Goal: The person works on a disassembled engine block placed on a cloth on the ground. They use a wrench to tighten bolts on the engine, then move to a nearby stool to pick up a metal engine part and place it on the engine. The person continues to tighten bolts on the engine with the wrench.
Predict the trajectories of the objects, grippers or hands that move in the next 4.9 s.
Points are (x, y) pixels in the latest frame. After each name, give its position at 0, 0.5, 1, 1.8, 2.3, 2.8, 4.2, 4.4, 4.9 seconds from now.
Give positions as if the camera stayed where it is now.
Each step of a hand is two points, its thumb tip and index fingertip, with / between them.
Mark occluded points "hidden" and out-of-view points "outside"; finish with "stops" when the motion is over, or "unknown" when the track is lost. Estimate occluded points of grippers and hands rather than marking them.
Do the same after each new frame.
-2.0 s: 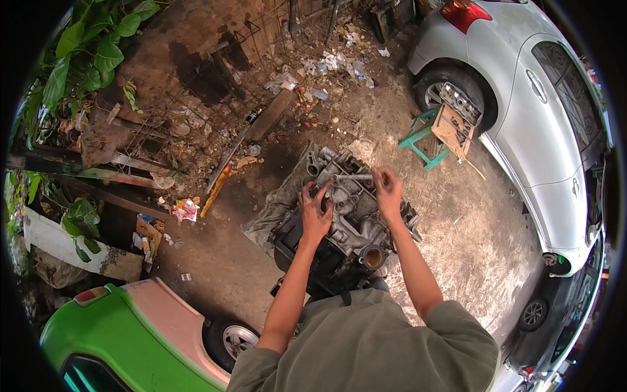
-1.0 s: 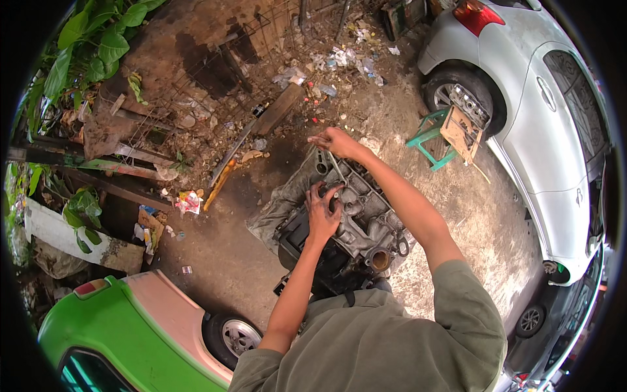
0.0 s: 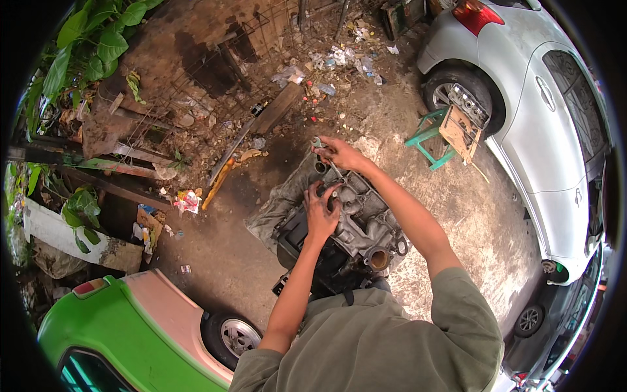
large silver combination wrench: (333, 164) (351, 163) (351, 160) (359, 176) (359, 172) (351, 163) (448, 211) (464, 200) (382, 181)
right hand: (318, 152)/(312, 148) (347, 155)/(348, 153) (351, 149)/(350, 146) (385, 157)/(383, 175) (381, 148)/(380, 165) (354, 124)/(360, 139) (479, 192)/(474, 194) (497, 188)/(489, 203) (410, 153)/(407, 170)

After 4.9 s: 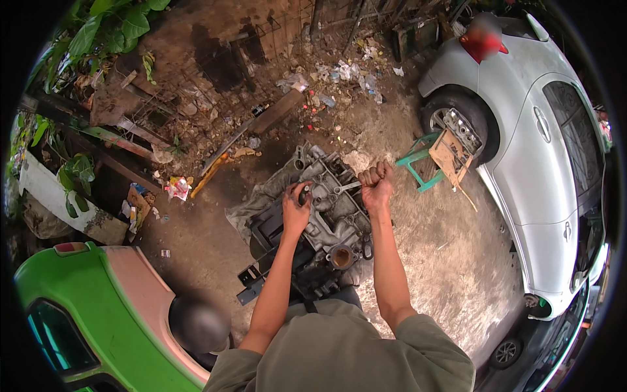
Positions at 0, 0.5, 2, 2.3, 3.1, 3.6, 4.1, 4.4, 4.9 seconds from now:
large silver combination wrench: (357, 184) (326, 163) (320, 168) (321, 170) (318, 168) (361, 223) (392, 264) (435, 273) (457, 259)
left hand: (308, 193)/(310, 184) (307, 196)/(313, 184) (311, 197)/(313, 188) (311, 197)/(314, 189) (310, 192)/(309, 180) (330, 226)/(333, 218) (379, 252)/(380, 247) (427, 263)/(428, 258) (435, 251)/(438, 249)
right hand: (387, 161)/(382, 176) (336, 128)/(340, 143) (319, 130)/(326, 146) (323, 132)/(327, 148) (320, 126)/(325, 144) (397, 212)/(381, 218) (395, 272)/(396, 265) (433, 278)/(432, 272) (453, 266)/(452, 264)

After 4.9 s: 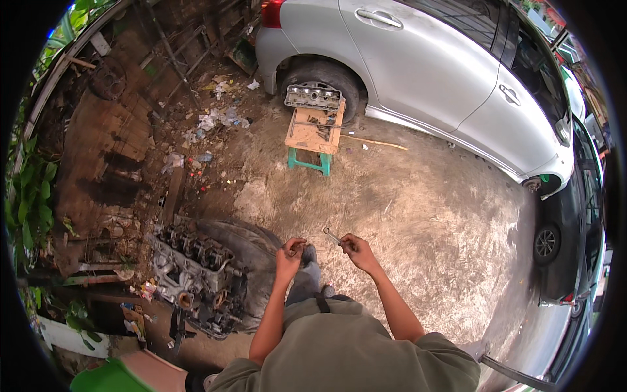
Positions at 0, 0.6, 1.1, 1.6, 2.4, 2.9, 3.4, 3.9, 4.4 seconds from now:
large silver combination wrench: (336, 238) (346, 157) (345, 132) (322, 124) stops
metal valve cover: (313, 97) (313, 97) (313, 97) (313, 97) (313, 97) (314, 102) (305, 122) (301, 105) (309, 101)
left hand: (301, 246)/(304, 242) (307, 155)/(312, 155) (322, 145)/(326, 143) (308, 133)/(308, 129) (308, 129)/(305, 127) (299, 116)/(297, 116) (290, 145)/(284, 147) (287, 130)/(288, 130) (296, 119)/(295, 121)
right hand: (343, 245)/(341, 244) (351, 169)/(349, 170) (350, 140)/(348, 142) (329, 134)/(329, 130) (329, 128)/(326, 122) (339, 121)/(343, 119) (336, 137)/(336, 137) (332, 114)/(333, 112) (326, 130)/(327, 124)

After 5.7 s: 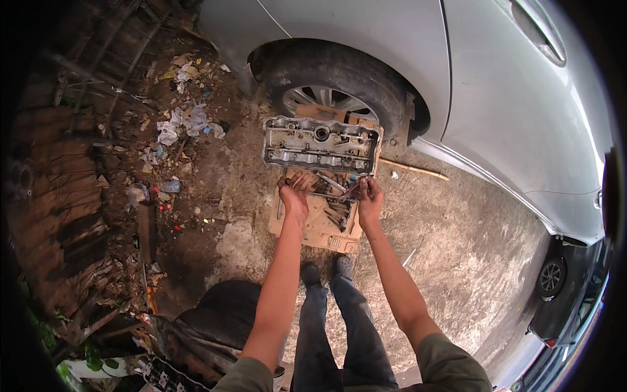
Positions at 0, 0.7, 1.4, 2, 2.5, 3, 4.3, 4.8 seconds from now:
small silver wrench: (351, 190) (332, 303) outside outside outside outside outside outside
dark bolt: hidden (319, 301) outside outside outside outside outside outside
left hand: (283, 179)/(291, 172) (311, 297)/(325, 284) outside outside outside outside outside outside
right hand: (362, 179)/(357, 184) (321, 307)/(319, 295) outside outside outside outside outside outside

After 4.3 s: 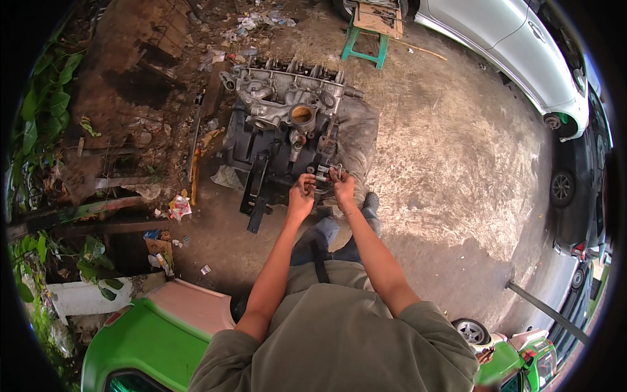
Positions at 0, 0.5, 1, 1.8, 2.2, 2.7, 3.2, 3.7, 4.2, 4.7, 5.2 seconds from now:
small silver wrench: (340, 173) (341, 177) (339, 184) hidden hidden (332, 184) (337, 186) (334, 184) (332, 192) (335, 187) (336, 185)
left hand: (312, 188)/(313, 177) (311, 187)/(311, 176) (313, 188)/(312, 177) (311, 189)/(310, 180) (311, 188)/(311, 179) (301, 190)/(303, 185) (308, 190)/(305, 181) (313, 185)/(311, 175) (317, 190)/(314, 180) stops
right hand: (330, 170)/(328, 174) (333, 174)/(331, 175) (338, 187)/(339, 180) (336, 185)/(335, 175) (332, 183)/(333, 176) (346, 171)/(339, 171) (333, 181)/(332, 180) (337, 184)/(332, 174) (328, 180)/(329, 183) (338, 176)/(334, 180) (334, 180)/(333, 174)

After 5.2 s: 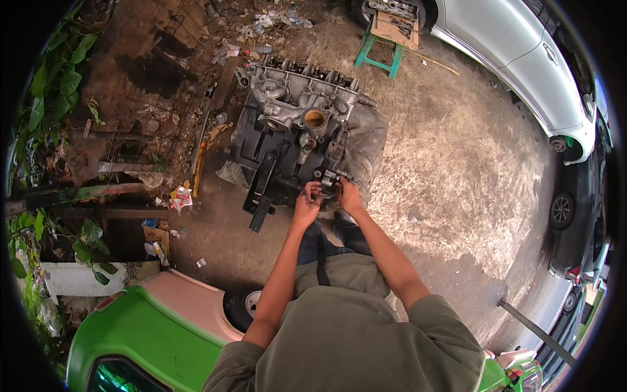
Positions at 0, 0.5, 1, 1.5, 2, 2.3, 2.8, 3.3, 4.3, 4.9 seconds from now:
right hand: (339, 186)/(338, 179) (343, 186)/(339, 178) (336, 186)/(336, 187) (346, 184)/(343, 186) (339, 184)/(339, 181) (338, 190)/(338, 182) (332, 187)/(333, 192) (345, 183)/(340, 187) (342, 183)/(340, 177) (344, 179)/(340, 182)

